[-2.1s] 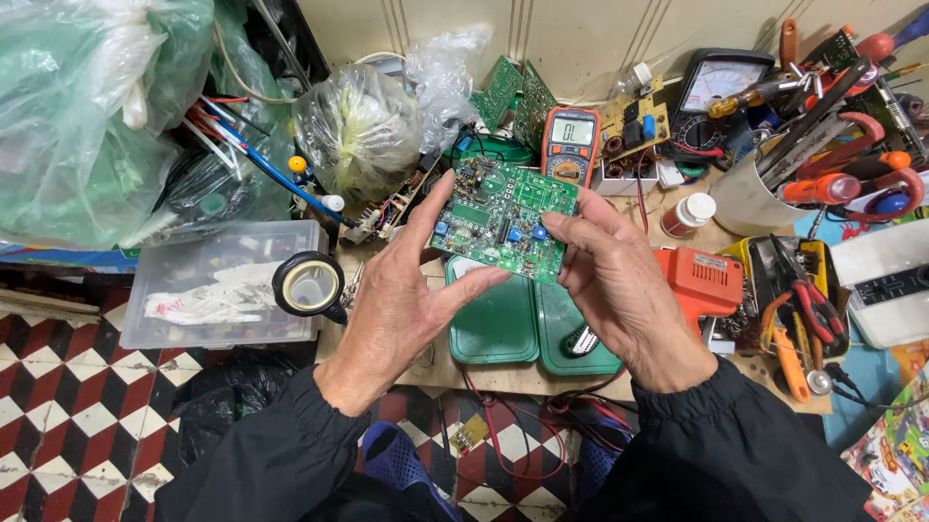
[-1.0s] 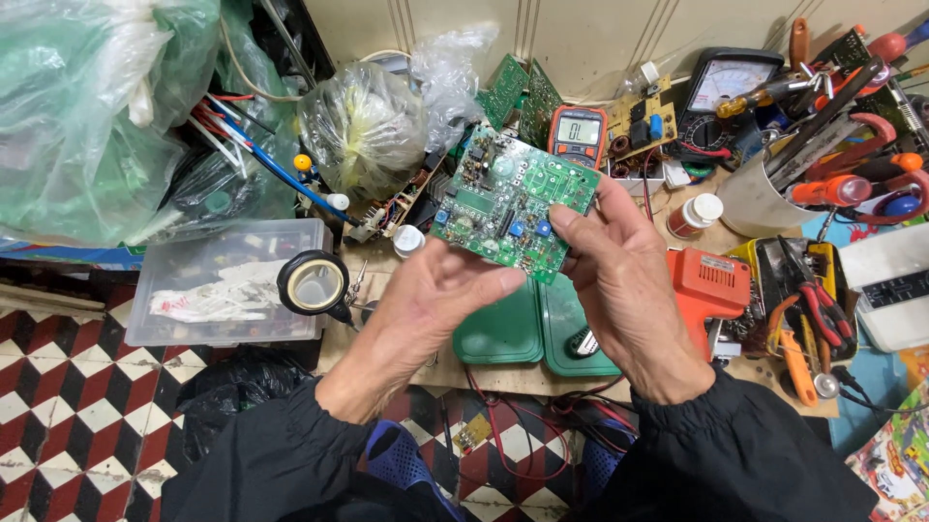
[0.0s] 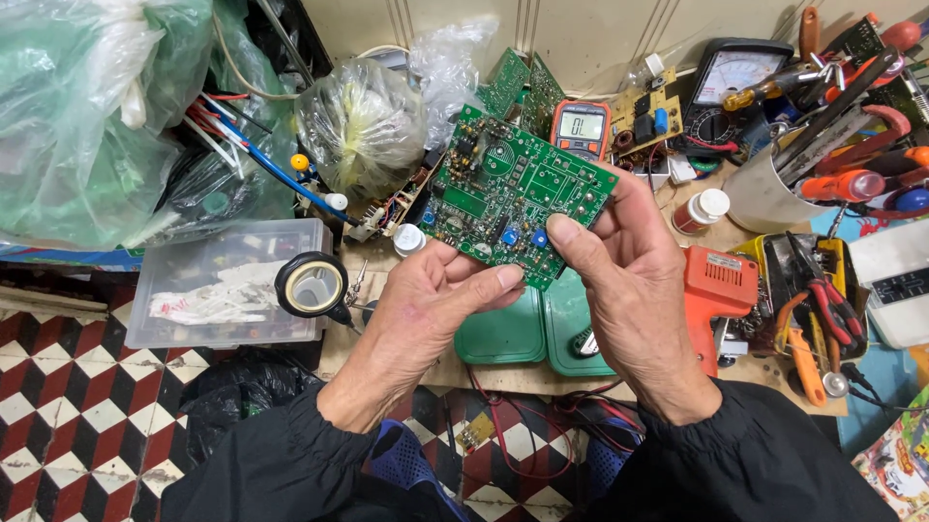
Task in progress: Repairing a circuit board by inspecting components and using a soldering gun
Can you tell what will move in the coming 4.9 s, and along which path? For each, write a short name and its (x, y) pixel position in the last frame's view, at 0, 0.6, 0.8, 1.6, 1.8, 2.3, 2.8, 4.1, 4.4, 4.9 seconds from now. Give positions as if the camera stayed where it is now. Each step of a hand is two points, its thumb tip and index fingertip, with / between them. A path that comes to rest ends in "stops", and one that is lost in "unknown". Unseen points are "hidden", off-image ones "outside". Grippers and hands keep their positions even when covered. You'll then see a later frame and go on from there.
green circuit board with blue trimmers: (517, 196) (521, 195) (519, 193) (527, 227) (527, 239) (516, 251) (509, 260) (517, 231) stops
left hand: (513, 273)/(482, 269) (512, 279)/(456, 285) (512, 276)/(451, 283) (512, 280)/(513, 269) (521, 293)/(518, 282) (522, 303)/(512, 296) (525, 314)/(512, 307) (529, 313)/(517, 291) (530, 310)/(509, 294) (525, 304)/(504, 275)
right hand: (559, 222)/(570, 165) (565, 230)/(584, 177) (565, 226)/(578, 175) (561, 225)/(563, 173) (556, 231)/(560, 175) (540, 241)/(537, 194) (549, 229)/(537, 220) (579, 216)/(565, 201) (587, 218)/(568, 200) (586, 215)/(573, 211)

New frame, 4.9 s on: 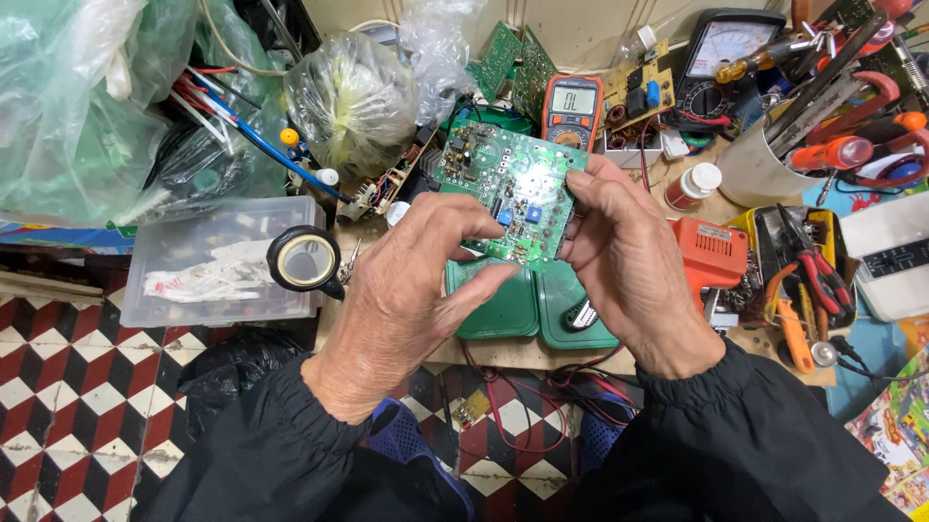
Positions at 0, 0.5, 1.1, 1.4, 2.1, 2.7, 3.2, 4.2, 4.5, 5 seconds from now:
green circuit board with blue trimmers: (511, 194) (510, 195) (506, 200) (510, 207) (463, 269) (463, 292) (479, 360) (513, 401) (511, 408) (504, 416)
orange soldering gun: (708, 254) (708, 254) (708, 254) (708, 254) (708, 254) (708, 254) (708, 254) (691, 251) (718, 257) (788, 295)
left hand: (512, 267)/(490, 236) (507, 266)/(489, 231) (514, 272)/(510, 235) (505, 262)/(520, 231) (438, 204)/(447, 242) (444, 226)/(458, 244) (500, 301)/(512, 294) (528, 358)/(533, 360) (523, 364)/(525, 370) (520, 374)/(517, 386)
right hand: (573, 179)/(560, 176) (572, 182)/(551, 164) (560, 182)/(551, 179) (554, 183)/(549, 189) (513, 209)/(533, 272) (484, 249)/(494, 227) (523, 359)/(540, 309) (674, 270)/(666, 280) (664, 287)/(667, 315) (718, 319)/(719, 349)

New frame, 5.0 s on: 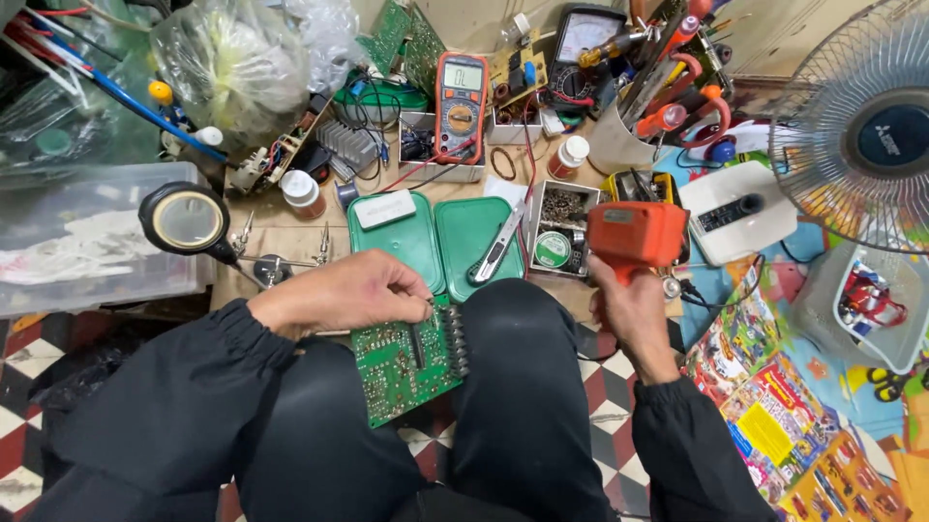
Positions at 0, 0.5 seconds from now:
orange soldering gun: (636, 235) (609, 222)
right hand: (588, 262)/(591, 287) (562, 258)/(579, 273)

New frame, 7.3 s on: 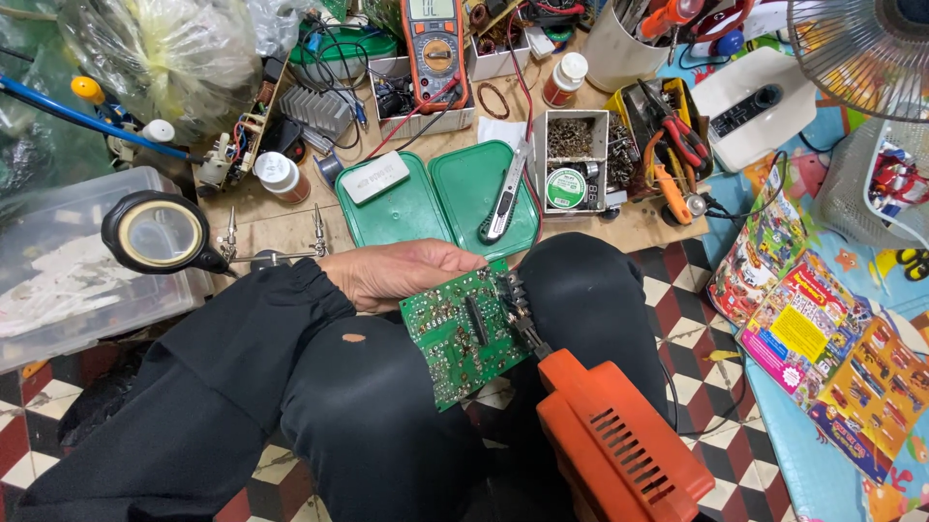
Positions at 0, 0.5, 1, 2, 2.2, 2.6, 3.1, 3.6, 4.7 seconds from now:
green circuit board with blue trimmers: (466, 332) (467, 336) (477, 333) (434, 327) (396, 271) (400, 155) (456, 46) outside outside
orange soldering gun: hidden hidden (685, 417) (666, 270) (644, 165) (594, 131) (660, 13) stops
left hand: (473, 267)/(498, 275) (470, 274)/(502, 272) (411, 222)/(415, 228) (426, 311)/(408, 313) (390, 263)/(399, 286) (380, 184)/(406, 158) (437, 87)/(464, 51) (446, 107)/outside (436, 86)/outside

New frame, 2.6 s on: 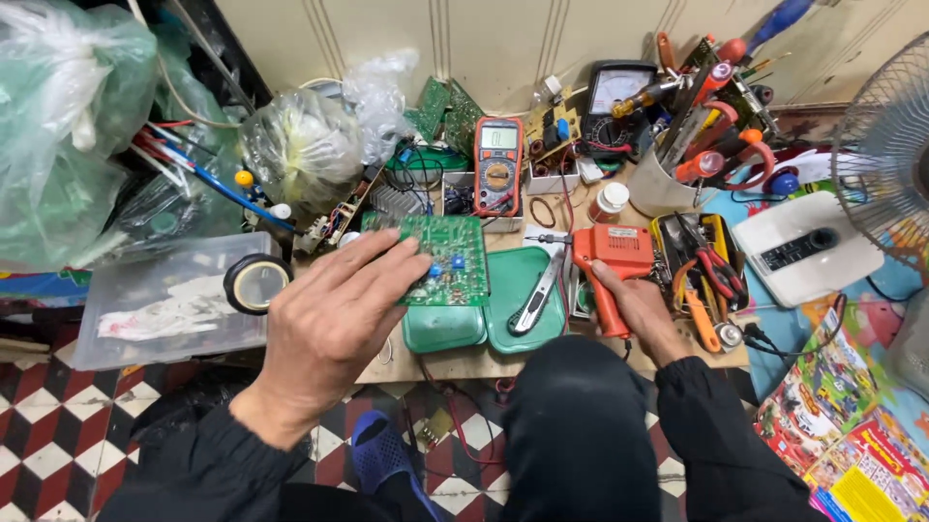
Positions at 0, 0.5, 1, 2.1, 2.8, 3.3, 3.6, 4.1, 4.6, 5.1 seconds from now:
green circuit board with blue trimmers: (425, 260) (474, 195) (492, 152) (454, 148) (452, 150) (463, 155) stops
left hand: (408, 277)/(429, 262) (456, 220)/(477, 200) (478, 224)/(429, 120) (471, 209)/(394, 121) (466, 213)/(389, 113) (468, 215)/(408, 113) (467, 219)/(400, 117) (467, 203)/(398, 150) (455, 197)/(454, 179) (451, 201)/(454, 178)
right hand: (592, 264)/(594, 300) (522, 197)/(522, 210) (534, 159)/(519, 142) (487, 191)/(488, 135) (477, 191)/(487, 141) (478, 195)/(487, 150) (476, 199)/(483, 160) (485, 175)/(493, 150) (483, 182)/(493, 155) (481, 183)/(489, 158)

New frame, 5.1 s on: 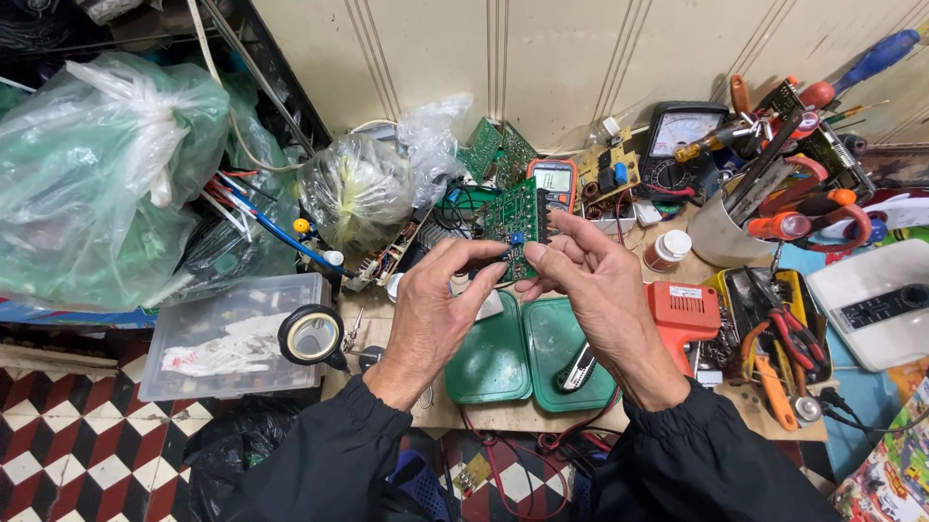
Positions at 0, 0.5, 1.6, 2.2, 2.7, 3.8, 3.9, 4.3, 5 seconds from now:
green circuit board with blue trimmers: (512, 228) (507, 229) (502, 224) (493, 220) (487, 224) (477, 229) (477, 229) (484, 221) (491, 220)
left hand: (503, 268)/(507, 246) (500, 267)/(498, 253) (489, 257)/(490, 258) (409, 222)/(393, 195) (481, 255)/(494, 249) (488, 258)/(495, 270) (490, 259)/(489, 280) (490, 265)/(480, 289) (486, 269)/(495, 246)
right hand: (534, 250)/(543, 217) (526, 255)/(538, 215) (514, 271)/(531, 215) (547, 249)/(532, 213) (550, 239)/(531, 216) (525, 242)/(509, 223) (521, 244)/(509, 227) (521, 244)/(511, 202) (528, 251)/(525, 207)

